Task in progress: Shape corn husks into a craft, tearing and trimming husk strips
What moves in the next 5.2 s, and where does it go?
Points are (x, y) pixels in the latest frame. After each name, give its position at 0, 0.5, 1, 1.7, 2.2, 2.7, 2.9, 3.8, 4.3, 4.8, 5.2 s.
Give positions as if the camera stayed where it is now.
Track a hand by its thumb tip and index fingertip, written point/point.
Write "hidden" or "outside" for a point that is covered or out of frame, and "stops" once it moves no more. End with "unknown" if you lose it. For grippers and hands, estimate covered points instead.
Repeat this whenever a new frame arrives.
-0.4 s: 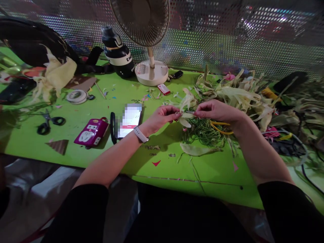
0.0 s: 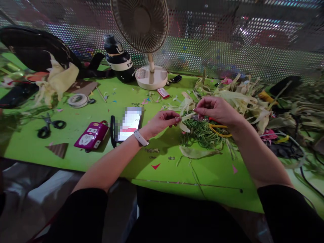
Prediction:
knotted pale corn husk strip: (184, 120) (183, 121) (183, 119) (184, 122) (184, 121) (186, 123) (186, 125) (188, 115) (188, 113) (189, 129) (186, 134)
left hand: (183, 122)/(181, 119) (183, 121)/(181, 118) (181, 118)/(178, 117) (184, 124)/(184, 118) (183, 122)/(185, 118) (186, 125)/(187, 119) (186, 126)/(187, 121) (184, 121)/(184, 115) (181, 129)/(188, 117) (189, 130)/(185, 134) (190, 133)/(188, 138)
right hand: (193, 113)/(197, 113) (189, 114)/(189, 113) (186, 110)/(188, 111) (185, 119)/(185, 121) (185, 118)/(183, 121) (187, 120)/(183, 115) (186, 120)/(180, 115) (191, 102)/(188, 111) (190, 104)/(186, 111) (182, 114)/(178, 117) (180, 115)/(179, 119)

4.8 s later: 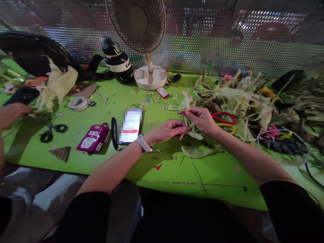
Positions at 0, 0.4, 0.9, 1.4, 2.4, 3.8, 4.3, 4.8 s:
knotted pale corn husk strip: (190, 128) (187, 133) (178, 113) (182, 115) (179, 119) (182, 116) (185, 120) (183, 117)
left hand: (190, 129)/(186, 134) (191, 132)/(190, 138) (178, 110)/(178, 115) (181, 112)/(181, 118) (178, 110)/(179, 118) (188, 122)/(182, 126) (189, 127)/(184, 131) (192, 127)/(185, 132)
right hand: (183, 114)/(179, 117) (181, 115)/(180, 119) (180, 117)/(187, 121) (187, 111)/(191, 119) (180, 122)/(182, 124) (186, 113)/(183, 112) (179, 121)/(178, 117) (181, 117)/(183, 117)

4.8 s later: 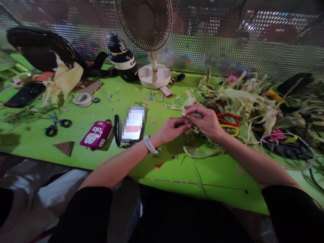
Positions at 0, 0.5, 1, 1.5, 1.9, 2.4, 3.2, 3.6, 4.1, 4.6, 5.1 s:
knotted pale corn husk strip: (186, 116) (189, 116) (187, 120) (186, 119) (187, 117) (185, 117) (182, 113) (183, 116) (184, 115) (181, 108) (182, 108)
left hand: (194, 127)/(188, 132) (187, 115)/(189, 122) (193, 126)/(187, 129) (195, 131)/(190, 136) (188, 118)/(190, 123) (190, 122)/(188, 125) (182, 111)/(181, 113) (193, 126)/(191, 128) (192, 124)/(191, 127) (183, 112)/(182, 112) (181, 113)/(184, 113)
right hand: (184, 116)/(185, 117) (190, 109)/(193, 118) (186, 114)/(192, 119) (182, 119)/(182, 120) (190, 109)/(191, 118) (187, 110)/(194, 114) (186, 120)/(192, 122) (184, 118)/(181, 116) (183, 114)/(183, 112) (175, 123)/(177, 125) (191, 108)/(189, 102)

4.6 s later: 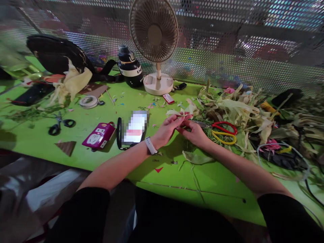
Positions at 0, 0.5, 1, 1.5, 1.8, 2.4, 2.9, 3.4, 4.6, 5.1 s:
left hand: (184, 118)/(183, 118) (183, 119)/(185, 120) (183, 114)/(179, 120) (183, 115)/(181, 122) (183, 116)/(181, 120) (178, 113)/(180, 118) (190, 128)/(188, 130) (181, 116)/(180, 116) (185, 121)/(186, 119) (187, 119)/(184, 123)
right hand: (177, 129)/(178, 130) (192, 115)/(190, 109) (187, 120)/(188, 122) (188, 119)/(190, 123) (190, 118)/(191, 118) (185, 125)/(185, 125) (187, 118)/(187, 127) (188, 120)/(189, 124) (178, 131)/(183, 136) (194, 116)/(193, 118)

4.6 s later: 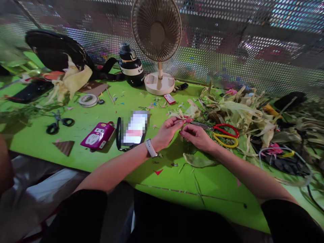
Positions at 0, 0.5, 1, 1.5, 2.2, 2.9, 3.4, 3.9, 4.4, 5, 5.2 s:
knotted pale corn husk strip: (183, 120) (186, 118) (186, 121) (182, 118) (186, 120) (186, 123) (185, 122) (187, 126) (186, 120) (206, 160) (201, 146)
left hand: (187, 122)/(187, 120) (188, 120)/(186, 125) (191, 128)/(188, 132) (183, 115)/(182, 117) (186, 121)/(185, 120) (187, 123)/(187, 123) (186, 122)/(185, 123) (188, 133)/(189, 134) (192, 132)/(192, 133) (203, 169)/(208, 171) (199, 150)/(200, 150)
right hand: (180, 132)/(184, 137) (196, 117)/(194, 120) (192, 118)/(192, 110) (182, 128)/(183, 130) (190, 121)/(190, 124) (188, 122)/(189, 123) (186, 134)/(180, 131) (186, 123)/(189, 127) (191, 120)/(191, 122) (144, 131)/(140, 118) (171, 111)/(168, 112)

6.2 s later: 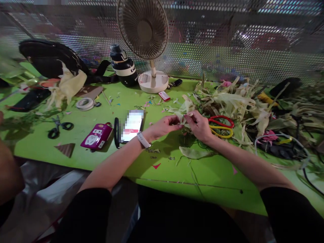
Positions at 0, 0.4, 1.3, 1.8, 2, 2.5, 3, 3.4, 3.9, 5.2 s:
left hand: (185, 128)/(185, 125) (181, 122)/(183, 120) (184, 125)/(185, 121) (184, 121)/(182, 121) (179, 116)/(177, 117) (182, 125)/(183, 125) (185, 129)/(187, 128) (184, 125)/(185, 121) (186, 123)/(185, 121) (183, 119)/(182, 120)
right hand: (185, 117)/(186, 120) (187, 115)/(188, 118) (187, 115)/(188, 118) (186, 113)/(187, 116) (183, 116)/(185, 115) (185, 122)/(185, 121) (185, 119)/(186, 119) (188, 116)/(188, 117) (189, 115)/(189, 116) (195, 113)/(194, 110)

